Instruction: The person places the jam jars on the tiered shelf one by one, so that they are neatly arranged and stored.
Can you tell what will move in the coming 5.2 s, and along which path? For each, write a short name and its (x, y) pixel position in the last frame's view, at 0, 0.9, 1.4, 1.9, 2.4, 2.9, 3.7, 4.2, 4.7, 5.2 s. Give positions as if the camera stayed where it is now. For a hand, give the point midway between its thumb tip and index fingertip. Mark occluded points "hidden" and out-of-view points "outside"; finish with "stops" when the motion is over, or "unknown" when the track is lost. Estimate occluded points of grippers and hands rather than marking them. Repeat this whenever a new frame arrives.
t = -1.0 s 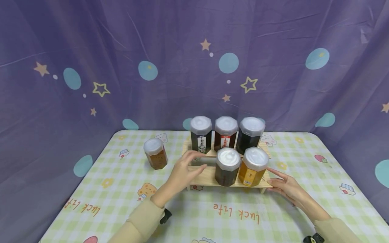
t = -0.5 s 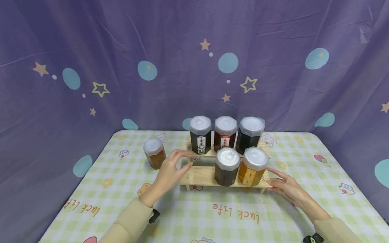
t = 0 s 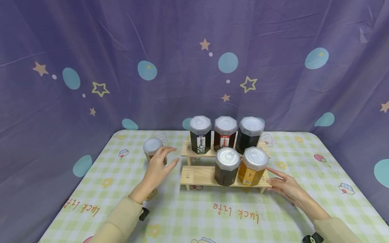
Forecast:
amber jam jar with silver lid: (155, 153) (155, 153) (155, 153) (155, 153) (155, 153) (156, 154) (155, 154) (156, 155) (158, 158) (159, 161)
left hand: (173, 154) (157, 149) (152, 147) (151, 146) (151, 147) (151, 147) (150, 148) (151, 149) (152, 152) (154, 156)

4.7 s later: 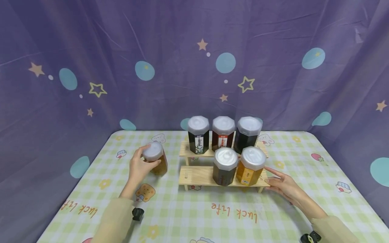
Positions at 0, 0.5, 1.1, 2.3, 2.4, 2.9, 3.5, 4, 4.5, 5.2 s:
amber jam jar with silver lid: (156, 159) (157, 161) (162, 163) (182, 165) (183, 165) (190, 164) (194, 165) (196, 165) stops
left hand: (150, 153) (152, 156) (157, 158) (178, 159) (179, 159) (186, 159) (191, 159) (193, 160) stops

